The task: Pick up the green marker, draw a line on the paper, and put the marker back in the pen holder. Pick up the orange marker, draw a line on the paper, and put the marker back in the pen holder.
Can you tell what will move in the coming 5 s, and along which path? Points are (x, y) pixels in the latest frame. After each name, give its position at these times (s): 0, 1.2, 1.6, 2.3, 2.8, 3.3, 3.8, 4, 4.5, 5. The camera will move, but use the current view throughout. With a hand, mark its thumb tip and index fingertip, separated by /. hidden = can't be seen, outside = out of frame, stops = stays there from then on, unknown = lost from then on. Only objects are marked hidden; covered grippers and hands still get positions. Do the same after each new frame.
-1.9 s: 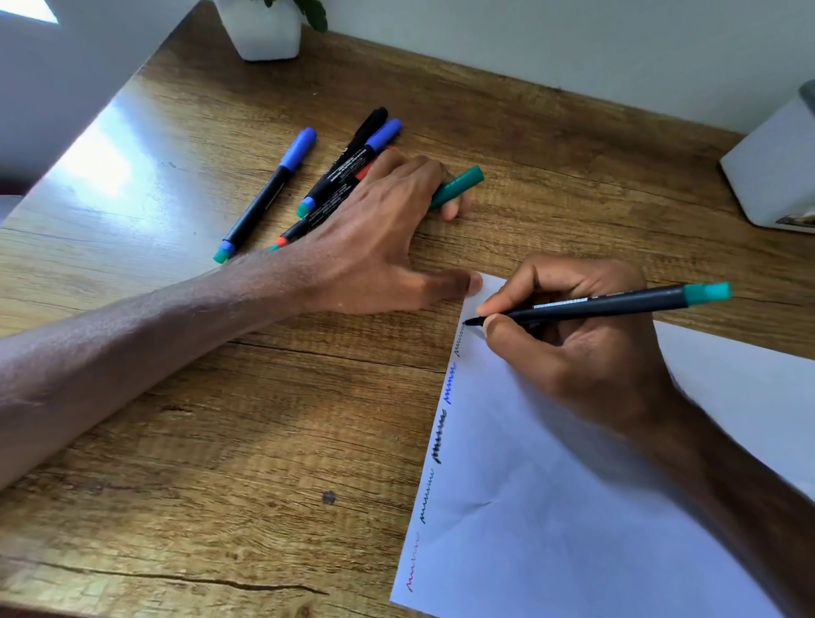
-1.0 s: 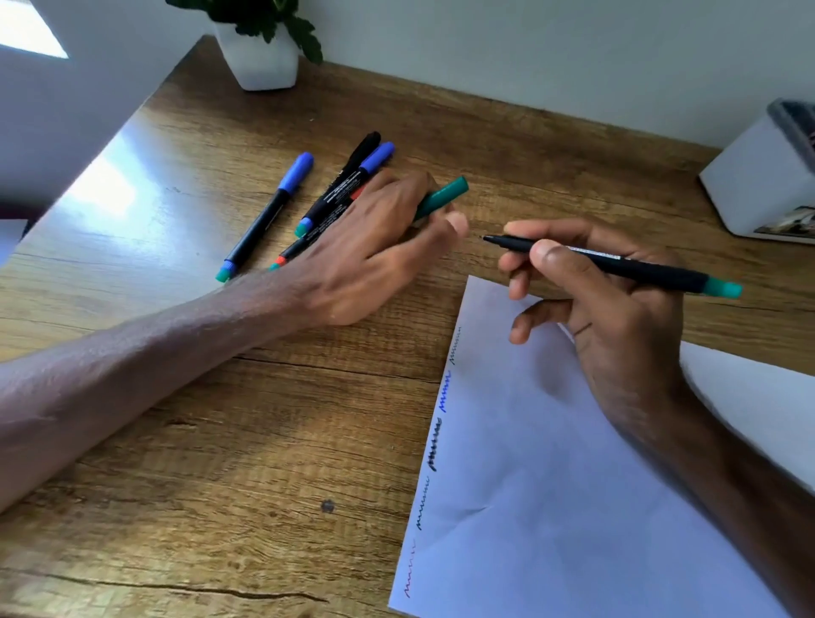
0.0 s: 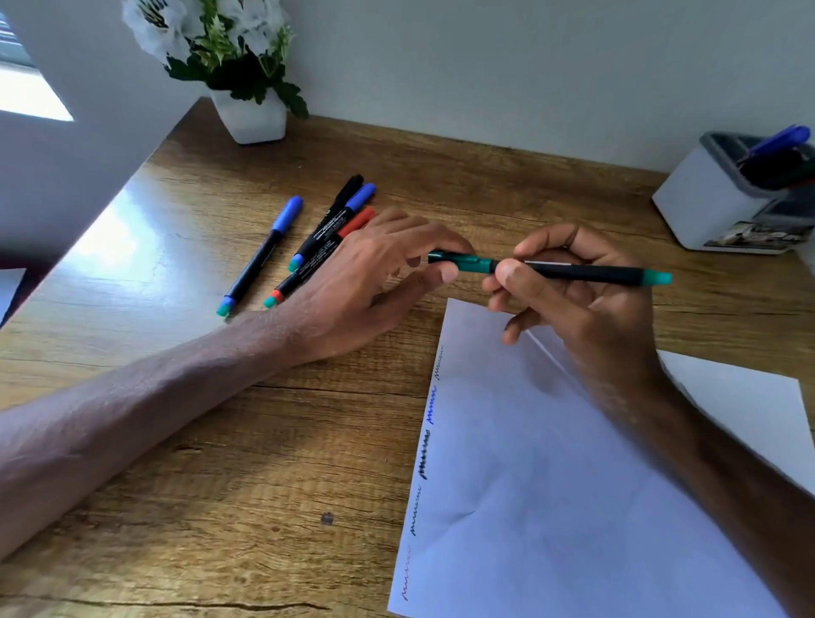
green marker: (560, 270) (620, 212) outside outside outside outside stops
green marker cap: (461, 262) (590, 186) outside outside outside outside stops
orange marker: (317, 260) (317, 260) (317, 260) (317, 260) (317, 260) (317, 260) (317, 260) (317, 260) (317, 260) (390, 229)
orange marker cap: (357, 222) (357, 222) (357, 222) (357, 222) (357, 222) (357, 222) (357, 222) (357, 222) (357, 222) (436, 208)
left hand: (452, 261)/(461, 248) (611, 188)/(603, 185) (580, 303)/(570, 258) (601, 365)/(571, 262) (584, 357)/(573, 255) (588, 357)/(569, 256) (595, 324)/(564, 256) (509, 260)/(514, 236) (365, 232)/(329, 201) (424, 232)/(400, 215)
right hand: (506, 265)/(513, 258) (603, 219)/(594, 190) outside outside outside outside (693, 167)/(688, 152) (575, 220)/(560, 212) (453, 296)/(436, 290) (471, 268)/(456, 261)

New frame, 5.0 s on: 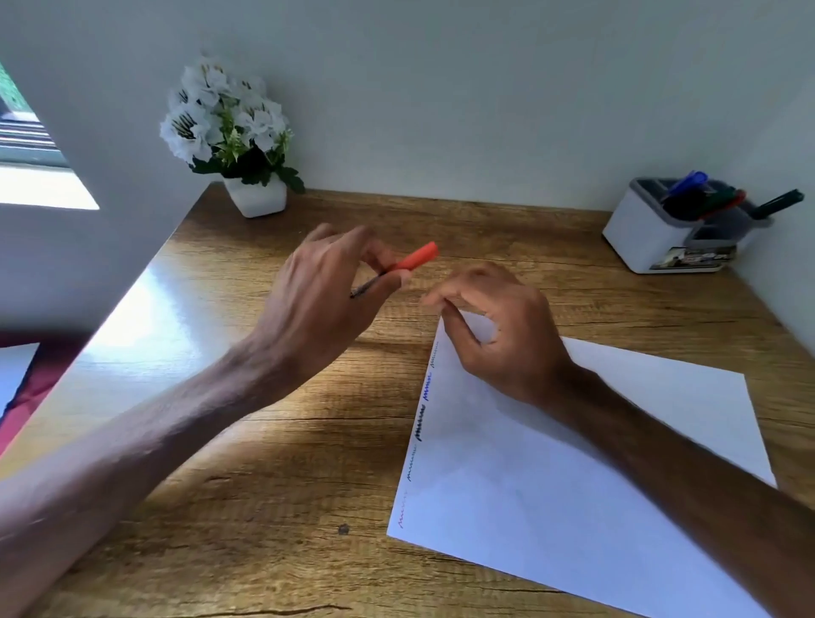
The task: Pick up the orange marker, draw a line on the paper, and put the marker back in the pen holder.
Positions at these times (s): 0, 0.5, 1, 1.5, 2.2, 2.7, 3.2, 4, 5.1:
orange marker: (379, 278) (432, 281) (457, 287) (463, 303) (506, 266) (528, 291) (559, 271) (504, 324) (510, 333)
orange marker cap: (416, 257) (419, 306) (420, 290) (433, 303) (406, 277) (414, 293) (416, 295) (431, 315) (430, 313)
left hand: (407, 278)/(387, 266) (422, 290)/(416, 271) (418, 300)/(420, 275) (428, 312)/(427, 282) (411, 285)/(403, 273) (444, 373)/(419, 315) (444, 386)/(422, 320) (459, 428)/(432, 338) (459, 428)/(436, 336)
right hand: (450, 304)/(436, 299) (442, 295)/(446, 254) (464, 292)/(458, 271) (448, 308)/(443, 279) (520, 269)/(487, 263) (482, 273)/(491, 274) (494, 254)/(485, 244) (450, 358)/(452, 360) (454, 370)/(455, 370)

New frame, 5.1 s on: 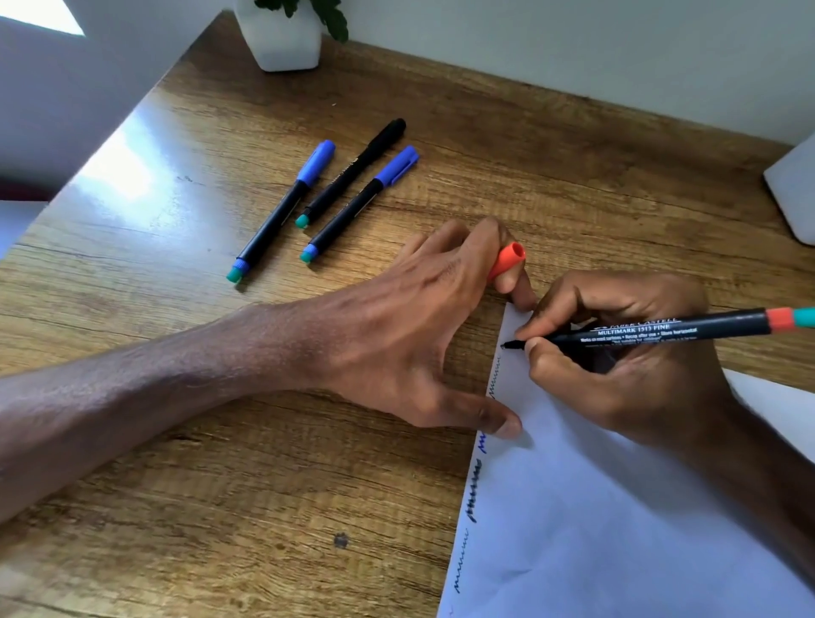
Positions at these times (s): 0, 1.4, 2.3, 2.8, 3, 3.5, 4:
orange marker: (662, 331) (663, 310) (660, 296) (659, 290) (661, 289) (721, 256) (687, 256)
orange marker cap: (507, 259) (501, 249) (500, 248) (500, 248) (499, 247) (478, 211) (489, 229)
left hand: (519, 434)/(507, 294) (518, 423)/(505, 287) (514, 423)/(503, 285) (516, 424)/(504, 285) (516, 423)/(504, 284) (524, 378)/(489, 252) (502, 243)/(475, 270)
right hand: (524, 348)/(527, 348) (526, 322)/(529, 328) (530, 305)/(532, 315) (535, 295)/(538, 311) (536, 294)/(541, 310) (596, 227)/(601, 224) (622, 236)/(606, 222)

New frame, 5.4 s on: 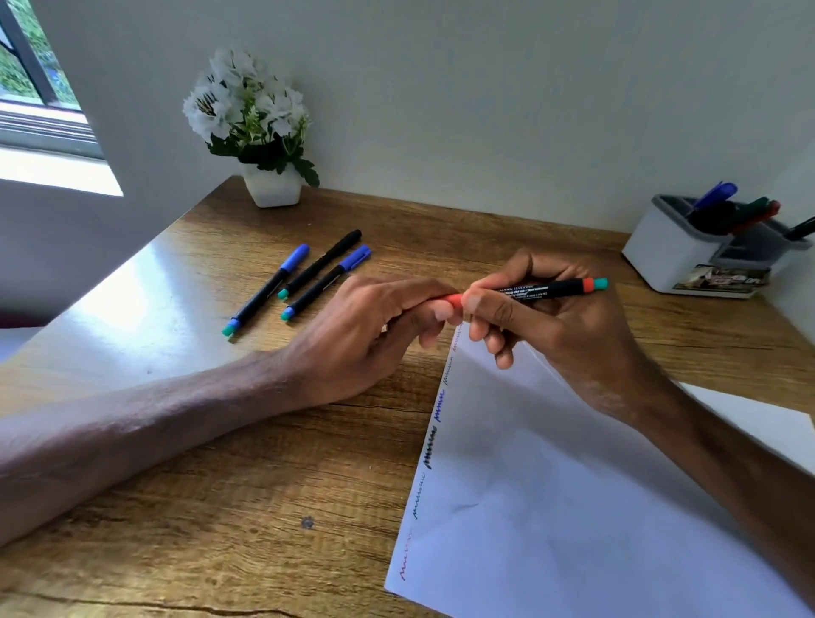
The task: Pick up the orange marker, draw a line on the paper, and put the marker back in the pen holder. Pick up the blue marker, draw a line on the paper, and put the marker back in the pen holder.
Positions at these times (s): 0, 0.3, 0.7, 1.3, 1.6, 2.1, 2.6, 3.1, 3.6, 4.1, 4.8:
orange marker: (525, 293) (520, 283) (522, 263) outside outside outside (792, 224) (792, 224) (792, 224) (792, 224) hidden
orange marker cap: (451, 302) (452, 293) (471, 262) outside outside outside (798, 220) (798, 220) (798, 220) (798, 220) hidden
blue marker: (326, 283) (326, 283) (326, 283) (326, 283) (326, 283) (326, 283) (326, 283) (326, 283) (326, 283) (341, 282) (439, 268)
blue marker cap: (355, 257) (355, 257) (355, 257) (355, 257) (355, 257) (355, 257) (355, 257) (355, 257) (363, 261) (371, 264) (468, 244)
left hand: (441, 299)/(452, 303) (456, 298)/(469, 292) (508, 267)/(507, 256) (609, 325)/(593, 322) (638, 384)/(622, 328) (635, 378)/(626, 324) (634, 379)/(625, 325) (649, 356)/(609, 328) (382, 242)/(387, 234) (359, 268)/(338, 256) (432, 270)/(434, 251)
right hand: (477, 299)/(474, 294) (496, 292)/(491, 280) (540, 274)/(537, 248) outside outside outside outside (726, 181)/(708, 168) (461, 334)/(449, 315) (426, 324)/(411, 279) (454, 262)/(446, 235)

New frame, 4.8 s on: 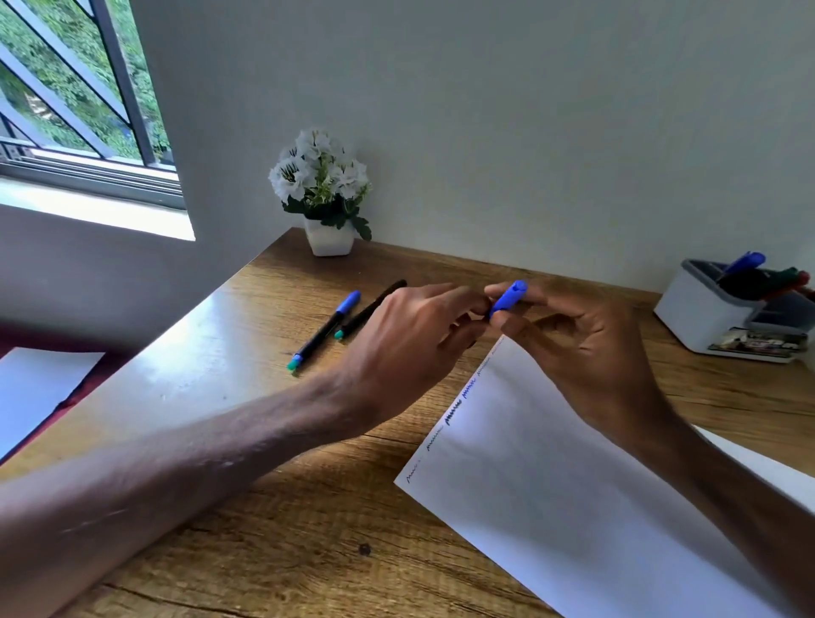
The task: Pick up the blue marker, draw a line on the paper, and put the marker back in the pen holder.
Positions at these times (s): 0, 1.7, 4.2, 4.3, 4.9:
blue marker: (484, 319) (586, 385) hidden hidden hidden
right hand: (499, 315)/(493, 290) (540, 377)/(496, 386) unknown

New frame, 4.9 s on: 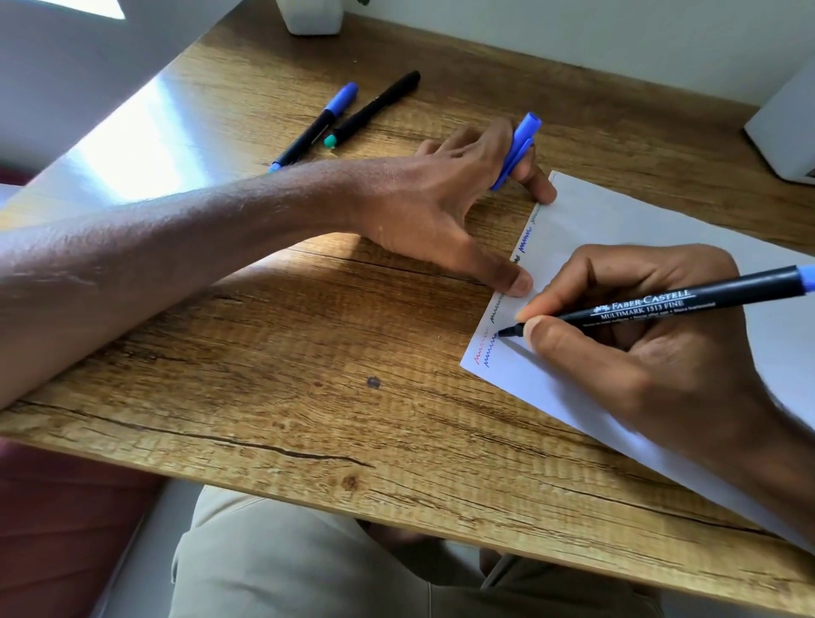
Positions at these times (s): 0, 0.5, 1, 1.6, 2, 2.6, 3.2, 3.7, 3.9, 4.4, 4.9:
blue marker: hidden (740, 209) (775, 189) (701, 209) (688, 190) (664, 173) outside outside outside outside outside
blue marker cap: hidden (524, 145) (543, 169) (580, 198) (561, 182) (606, 137) outside outside outside outside outside

